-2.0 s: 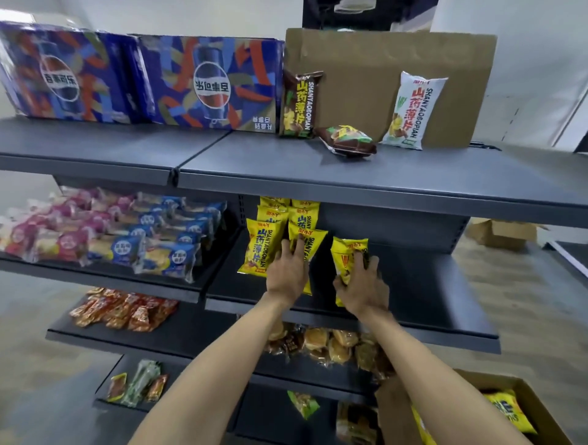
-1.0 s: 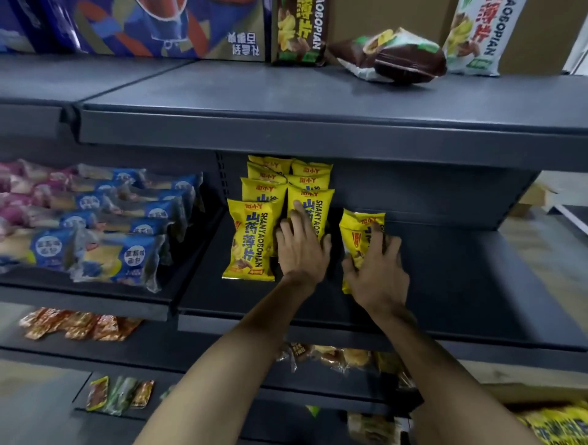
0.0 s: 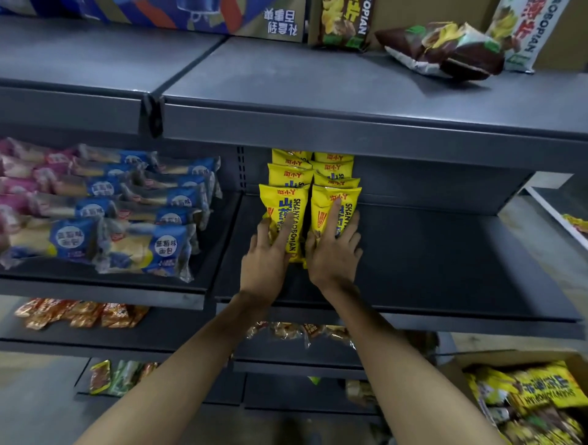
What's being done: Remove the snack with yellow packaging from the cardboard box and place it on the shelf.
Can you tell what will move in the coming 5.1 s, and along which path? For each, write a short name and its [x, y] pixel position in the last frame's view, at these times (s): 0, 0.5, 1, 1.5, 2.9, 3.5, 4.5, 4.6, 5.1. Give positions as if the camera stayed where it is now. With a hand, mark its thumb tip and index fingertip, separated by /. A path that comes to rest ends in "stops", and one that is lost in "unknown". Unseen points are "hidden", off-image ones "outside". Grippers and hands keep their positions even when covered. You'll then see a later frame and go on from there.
yellow snack bag: [334, 217] [329, 224] [332, 230] stops
brown snack bag: [544, 428] [544, 428] [544, 428] [544, 428] [544, 428] [575, 435] [518, 376] [520, 376] [557, 378]
yellow snack bag: [547, 385] [547, 385] [547, 385] [547, 385] [547, 385] [547, 385] [553, 377] [556, 379] outside
left hand: [285, 256]/[288, 214] [270, 265]/[287, 221] [313, 280]/[330, 245] [578, 386]/[585, 357] outside/[565, 418] outside/[573, 415] [532, 388]/[519, 348] [534, 387]/[522, 349] [572, 393]/[562, 357]
right hand: [311, 231]/[341, 202] [311, 244]/[340, 210] [373, 285]/[388, 251] outside outside outside [525, 377]/[548, 374] [532, 381]/[549, 374] outside

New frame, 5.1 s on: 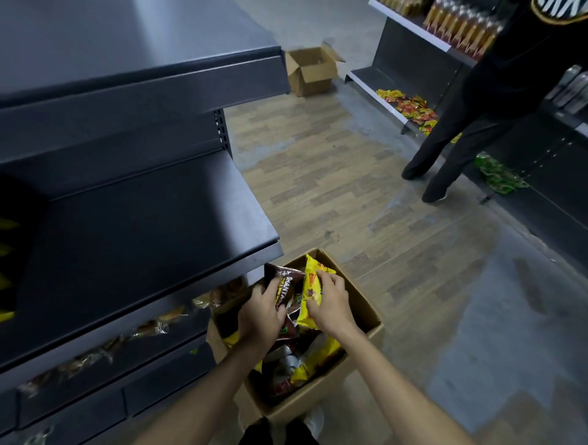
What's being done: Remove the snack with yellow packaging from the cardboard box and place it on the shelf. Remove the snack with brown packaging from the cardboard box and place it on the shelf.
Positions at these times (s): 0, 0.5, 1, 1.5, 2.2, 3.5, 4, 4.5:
brown snack bag: [283, 291] [275, 292] [203, 335] outside outside outside outside outside
yellow snack bag: [314, 289] [307, 287] [252, 324] [61, 391] outside outside outside outside
left hand: [283, 304]/[278, 274] [282, 311]/[267, 279] [186, 405]/[168, 356] outside outside outside outside outside
right hand: [308, 298]/[318, 269] [308, 312]/[314, 276] [237, 391]/[239, 341] outside outside outside outside outside

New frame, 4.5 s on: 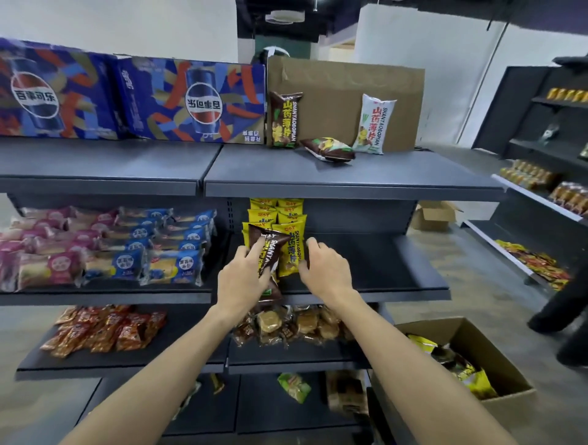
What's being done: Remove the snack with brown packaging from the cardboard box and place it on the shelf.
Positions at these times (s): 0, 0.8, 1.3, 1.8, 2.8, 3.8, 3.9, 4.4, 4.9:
brown snack bag: [268, 257] [271, 162] [284, 128] [283, 137] [277, 146] [276, 149] [277, 148] [286, 137] [275, 133]
brown snack bag: [328, 150] [328, 150] [328, 150] [328, 150] [327, 148] [318, 115] stops
left hand: [269, 267]/[261, 238] [307, 153]/[295, 118] [298, 112]/[287, 89] [299, 117]/[290, 96] [299, 129]/[280, 102] [297, 129]/[277, 101] [298, 129]/[277, 101] [303, 139]/[299, 113] [344, 136]/[338, 131]
right hand: [303, 258]/[308, 248] [347, 159]/[352, 143] [329, 123]/[334, 113] [336, 126]/[333, 123] [318, 144]/[326, 135] [304, 126]/[322, 101] [305, 128]/[321, 104] [322, 144]/[325, 129] [395, 151]/[389, 146]

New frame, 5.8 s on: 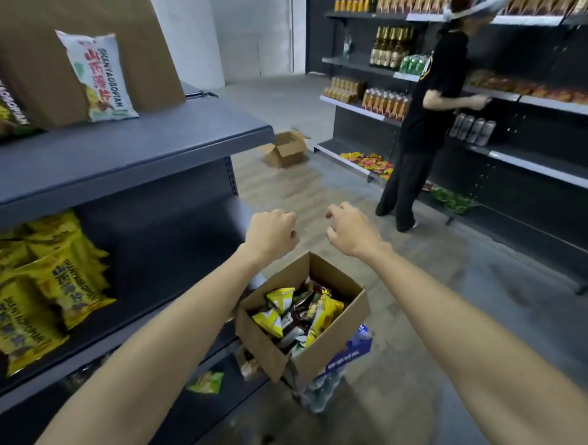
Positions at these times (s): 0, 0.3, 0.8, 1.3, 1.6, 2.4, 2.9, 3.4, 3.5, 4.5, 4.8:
yellow snack bag: [268, 321] [268, 321] [268, 321] [282, 324] [287, 296] [291, 309] [303, 322] [294, 309] [288, 297] [299, 306] [299, 303]
yellow snack bag: [323, 317] [323, 317] [316, 315] [307, 302] [308, 290] [311, 287] [306, 287] [313, 281] [315, 280] [314, 288] [314, 287]
left hand: [289, 229]/[283, 229] [283, 263]/[278, 262] [279, 308]/[268, 302] [273, 333]/[281, 317] [283, 300]/[281, 301] [288, 291]/[278, 297] [301, 329]/[295, 314] [300, 313]/[302, 311] [303, 307]/[303, 308] [304, 320]/[283, 296] [305, 310]/[286, 304]
right hand: [329, 227]/[329, 217] [323, 272]/[326, 263] [324, 312]/[333, 308] [298, 311]/[309, 292] [307, 307]/[310, 281] [314, 293]/[313, 276] [303, 301]/[308, 277] [315, 288]/[314, 271] [317, 288]/[316, 270] [307, 301]/[316, 279] [306, 299]/[317, 283]

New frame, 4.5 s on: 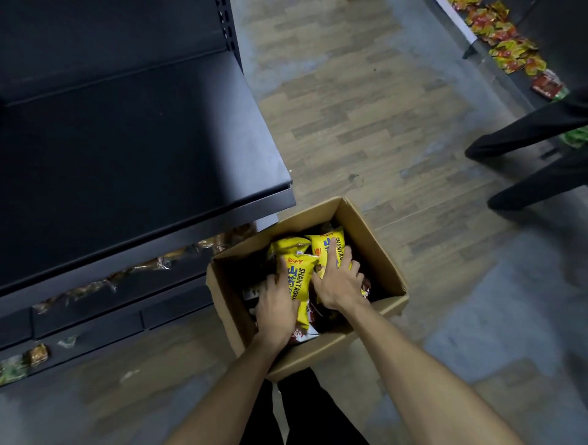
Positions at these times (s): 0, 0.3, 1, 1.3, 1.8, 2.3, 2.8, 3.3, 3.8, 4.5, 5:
yellow snack bag: [298, 286] [299, 279] [299, 301] [287, 300] [189, 365] outside outside outside outside outside outside
yellow snack bag: [329, 255] [328, 254] [326, 260] [327, 257] [274, 299] [26, 347] outside outside outside outside outside
left hand: [301, 298]/[279, 256] [305, 286]/[281, 267] [307, 285]/[280, 268] [287, 288]/[272, 261] [190, 355]/[166, 305] outside outside outside outside outside outside
right hand: [313, 269]/[336, 239] [312, 268]/[336, 244] [317, 271]/[336, 238] [318, 270]/[338, 234] [250, 336]/[279, 287] outside outside outside outside outside outside

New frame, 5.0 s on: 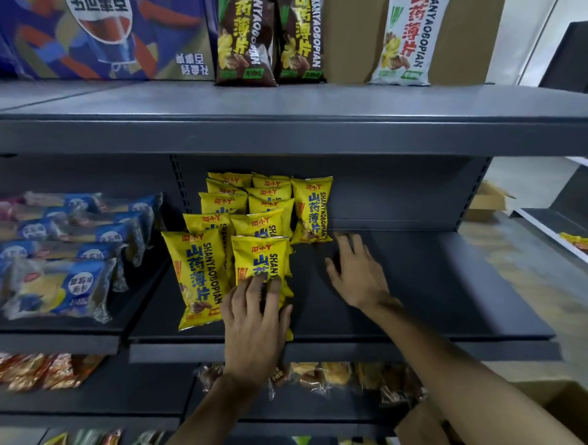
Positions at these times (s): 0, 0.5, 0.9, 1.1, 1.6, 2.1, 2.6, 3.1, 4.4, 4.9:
yellow snack bag: [262, 280] [269, 272] [267, 277] [266, 280] [266, 296] [266, 296] [266, 296] hidden hidden hidden
left hand: [286, 302]/[272, 279] [291, 292]/[281, 269] [292, 300]/[282, 276] [291, 304]/[281, 280] [360, 375]/[355, 351] outside/[536, 415] outside outside outside outside/[538, 427]
right hand: [328, 257]/[335, 234] [342, 269]/[349, 248] [354, 276]/[360, 253] [356, 277]/[364, 253] [453, 327]/[461, 296] outside outside outside outside outside

